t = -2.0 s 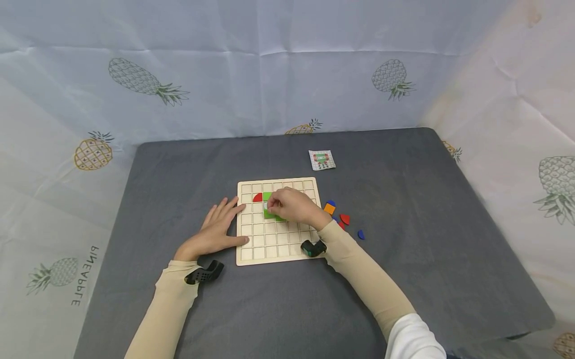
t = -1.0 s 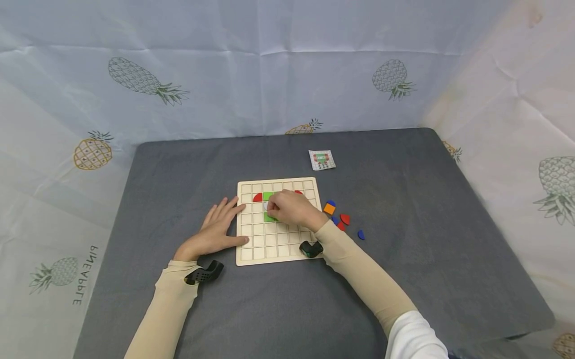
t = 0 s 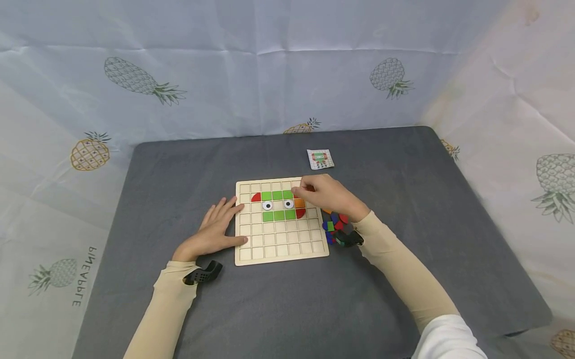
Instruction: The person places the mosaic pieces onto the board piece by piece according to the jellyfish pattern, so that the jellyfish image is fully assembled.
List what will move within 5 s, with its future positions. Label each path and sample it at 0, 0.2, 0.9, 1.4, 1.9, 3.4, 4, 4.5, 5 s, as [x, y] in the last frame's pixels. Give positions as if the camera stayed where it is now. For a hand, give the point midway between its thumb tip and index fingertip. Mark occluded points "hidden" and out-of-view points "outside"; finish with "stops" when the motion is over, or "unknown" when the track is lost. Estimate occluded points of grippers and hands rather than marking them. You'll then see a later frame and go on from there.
red quarter-circle tile: [343, 218] [343, 218] [343, 218] [343, 218] [344, 217] [341, 209] [310, 202] [276, 205] [258, 213]
right hand: [300, 196] [307, 190] [331, 192] [342, 208] [343, 221] [339, 213] [309, 205] [274, 208] [255, 217]

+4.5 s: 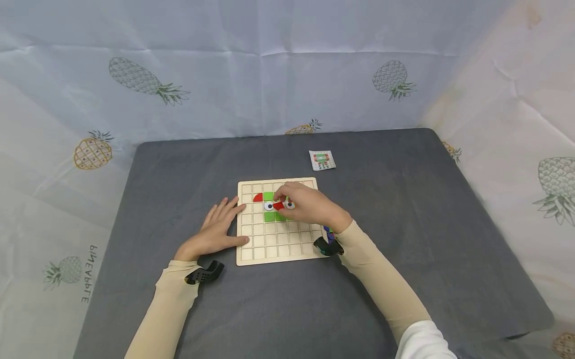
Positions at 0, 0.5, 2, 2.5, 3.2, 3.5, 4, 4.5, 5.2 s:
red quarter-circle tile: [279, 205] [260, 213] stops
right hand: [276, 209] [257, 217] [255, 219] [255, 219] [265, 210] [278, 197] [307, 192] [324, 197] [330, 210]

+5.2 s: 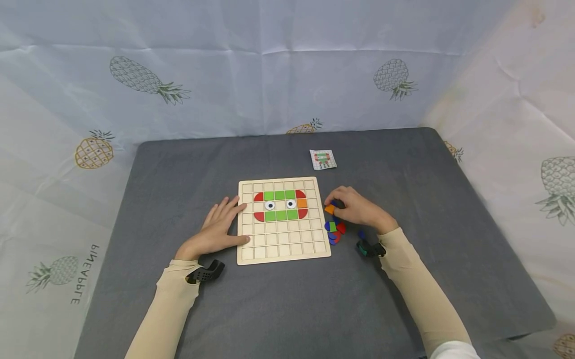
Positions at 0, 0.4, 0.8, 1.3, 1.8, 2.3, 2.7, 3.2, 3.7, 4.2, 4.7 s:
orange square tile: [330, 209] [330, 210] [330, 210] [332, 205] [332, 196] [313, 181] [298, 177] [279, 176] [264, 182] [260, 191] [258, 197]
right hand: [330, 209] [329, 210] [330, 211] [332, 207] [331, 198] [313, 183] [297, 180] [278, 178] [264, 181] [259, 189] [255, 197]

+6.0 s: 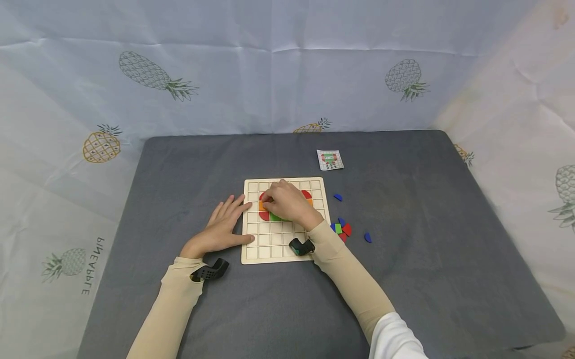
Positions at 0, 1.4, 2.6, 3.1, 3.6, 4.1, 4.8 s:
green square tile: [339, 228] [339, 228] [339, 228] [339, 227] [338, 221] [339, 208] [312, 202]
right hand: [262, 205] [317, 200] [338, 222] [337, 228] [338, 223] [340, 212] [315, 203]

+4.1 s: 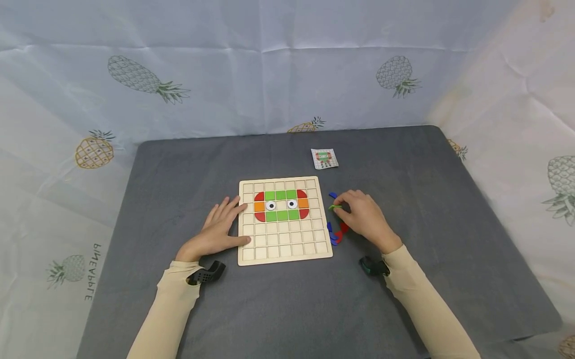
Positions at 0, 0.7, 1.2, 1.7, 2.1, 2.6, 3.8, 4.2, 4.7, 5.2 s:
green square tile: [334, 206] [307, 201] [292, 202] [283, 210] [284, 217] [283, 223] stops
right hand: [335, 210] [309, 202] [294, 202] [284, 210] [283, 217] [282, 224] [283, 225] [283, 226] [288, 216] [317, 203]

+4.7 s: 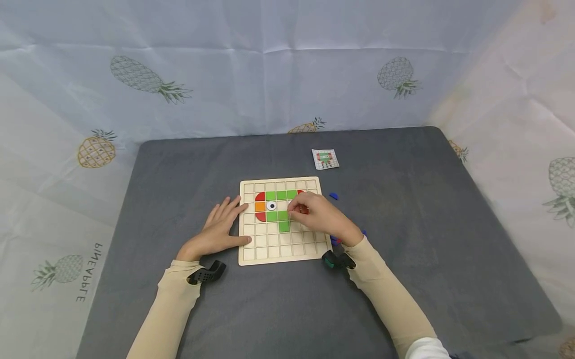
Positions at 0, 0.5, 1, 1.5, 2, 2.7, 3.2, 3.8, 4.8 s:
right hand: [289, 216] [318, 203] [342, 207] [346, 218] [347, 228] [346, 228] [345, 230] [342, 231] [337, 225]

